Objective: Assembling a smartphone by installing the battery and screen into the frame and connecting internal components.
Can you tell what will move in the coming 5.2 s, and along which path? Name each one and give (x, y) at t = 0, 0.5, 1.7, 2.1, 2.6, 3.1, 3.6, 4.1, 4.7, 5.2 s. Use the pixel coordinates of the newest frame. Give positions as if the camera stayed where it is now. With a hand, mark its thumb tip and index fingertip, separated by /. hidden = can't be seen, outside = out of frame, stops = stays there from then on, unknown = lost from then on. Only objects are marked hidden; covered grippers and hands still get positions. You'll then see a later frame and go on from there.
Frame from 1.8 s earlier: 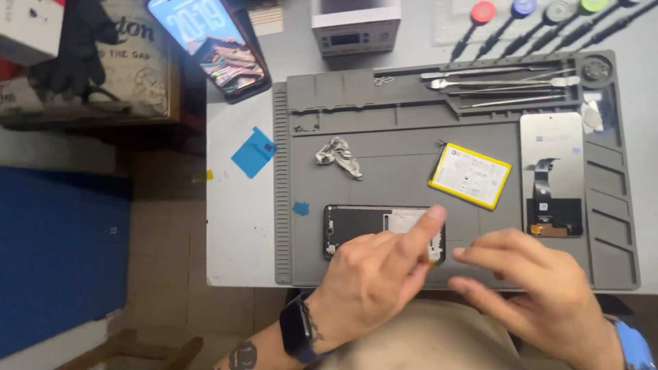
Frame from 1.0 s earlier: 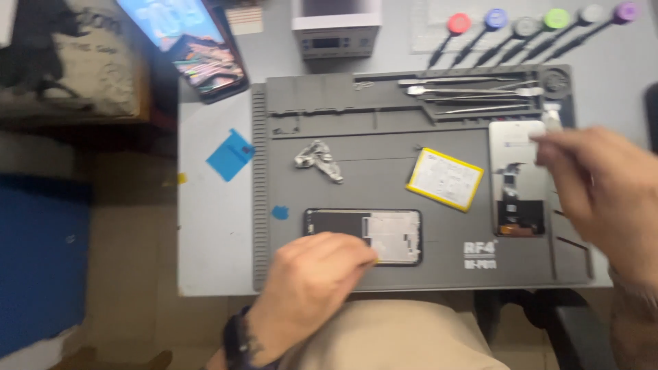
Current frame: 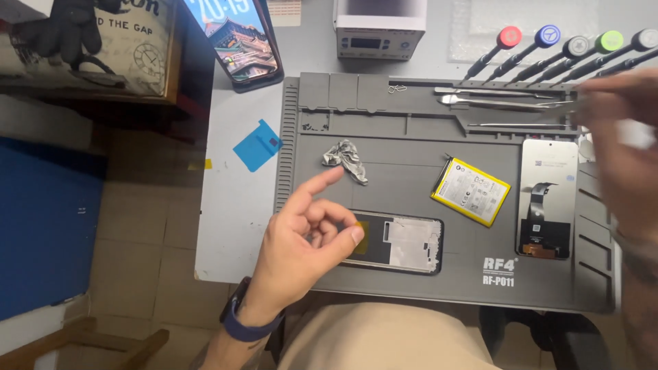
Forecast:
small piece of yellow translucent tape: (361, 237) (395, 231) (434, 252) (436, 248) (443, 247) stops
metal tweezers: (586, 103) (548, 196) (535, 214) (528, 207) (528, 194) (518, 195) stops
left hand: (359, 228)/(342, 171) (387, 230)/(377, 167) (394, 242)/(383, 214) (426, 286)/(419, 255) (421, 282)/(411, 255) (425, 284)/(414, 255) (431, 287)/(419, 257) (439, 292)/(426, 258) (443, 295)/(427, 259) (449, 303)/(431, 258)
right hand: (591, 85)/(587, 89) (579, 188)/(576, 184) (549, 206)/(554, 206) (542, 200)/(546, 201) (545, 185)/(545, 183) (532, 187)/(531, 188) (532, 187)/(531, 189) (531, 186)/(530, 189) stops

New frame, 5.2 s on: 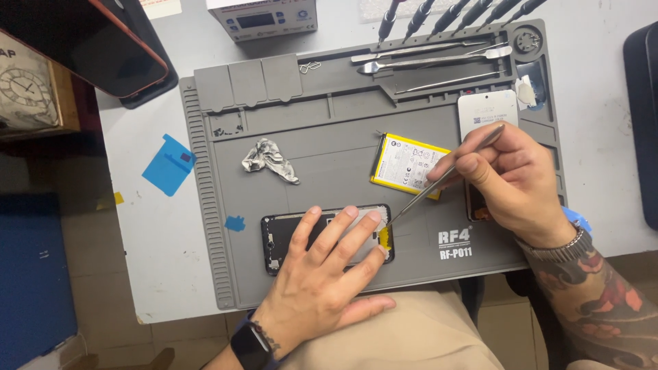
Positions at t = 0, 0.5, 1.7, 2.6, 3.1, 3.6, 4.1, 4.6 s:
small piece of yellow translucent tape: (385, 238) (385, 238) (416, 222) (401, 228) stops
metal tweezers: (447, 175) (447, 175) (508, 151) (477, 157) (478, 157) (481, 156) stops
left hand: (401, 299)/(376, 256) (405, 306)/(383, 250) (388, 296)/(352, 241) (382, 288)/(352, 246) stops
right hand: (465, 158)/(462, 160) (464, 159)/(463, 161) (540, 128)/(537, 122) (499, 132)/(497, 131) (499, 132)/(499, 133) (504, 131)/(505, 129) (511, 132)/(508, 129) (512, 132)/(509, 129)

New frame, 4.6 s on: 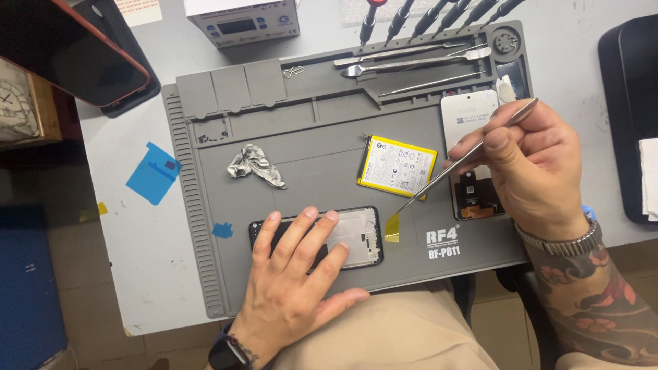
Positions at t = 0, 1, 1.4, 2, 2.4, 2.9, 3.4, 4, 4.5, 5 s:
small piece of yellow translucent tape: (392, 228) (372, 234) stops
metal tweezers: (468, 155) (436, 163) (432, 163) stops
left hand: (373, 292)/(343, 250) (373, 295)/(343, 245) (374, 297)/(344, 248) (378, 304)/(347, 249) (381, 303)/(349, 246) (384, 302)/(352, 241) (389, 296)/(361, 236) stops
right hand: (492, 132)/(490, 129) (449, 140)/(452, 145) (446, 141)/(448, 146) (442, 143)/(444, 148) (440, 144)/(441, 146) stops

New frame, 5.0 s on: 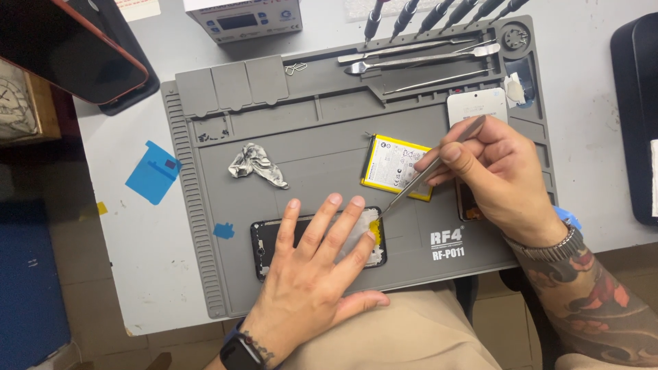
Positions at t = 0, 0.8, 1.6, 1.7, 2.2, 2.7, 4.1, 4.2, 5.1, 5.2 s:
small piece of yellow translucent tape: (374, 232) (375, 233) (400, 233) (434, 226) (502, 243) (511, 250) (465, 226) (467, 225) (461, 221) (461, 220)
metal tweezers: (433, 165) (433, 167) (491, 167) (566, 185) (625, 280) (628, 286) (546, 265) (549, 265) (544, 259) (546, 259)
left hand: (396, 299)/(368, 239) (396, 299)/(367, 241) (396, 298)/(362, 244) (389, 284)/(359, 236) (465, 210)/(475, 213) (508, 205)/(493, 181) (483, 216)/(475, 209) (496, 213)/(493, 208) (489, 210)/(478, 209) (487, 210)/(484, 207)
right hand: (444, 147)/(444, 150) (443, 149)/(444, 152) (519, 146)/(518, 142) (609, 163)/(614, 159) outside outside (574, 271)/(584, 277) (577, 270)/(586, 277) (576, 263)/(581, 269) (578, 263)/(581, 269)

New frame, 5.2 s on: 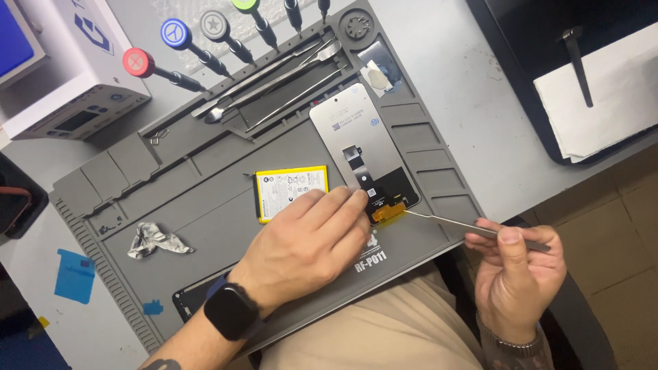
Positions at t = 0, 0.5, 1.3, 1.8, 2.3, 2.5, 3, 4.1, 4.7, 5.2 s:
left hand: (363, 221)/(361, 218) (378, 254)/(365, 226) (379, 263)/(364, 222) stops
right hand: (508, 228)/(516, 231) (508, 229)/(520, 229) (510, 224)/(524, 223) (513, 219)/(528, 219) (513, 220)/(529, 221) stops

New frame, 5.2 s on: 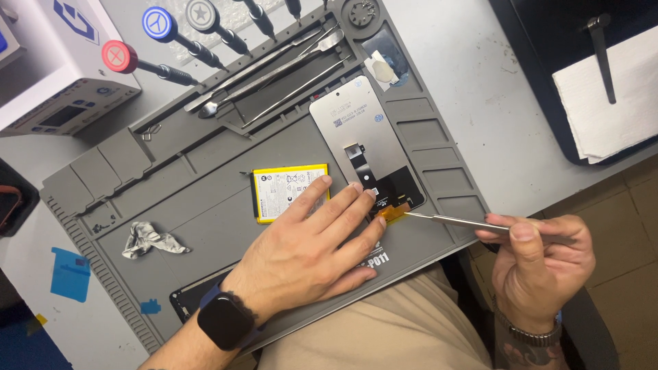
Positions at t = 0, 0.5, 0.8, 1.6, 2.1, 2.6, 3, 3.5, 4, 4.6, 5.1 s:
right hand: (519, 225)/(537, 226) (518, 225)/(537, 227) (518, 225)/(537, 227) (518, 226)/(536, 228) (518, 228)/(534, 230) (518, 228)/(535, 229) (517, 234)/(535, 235) stops

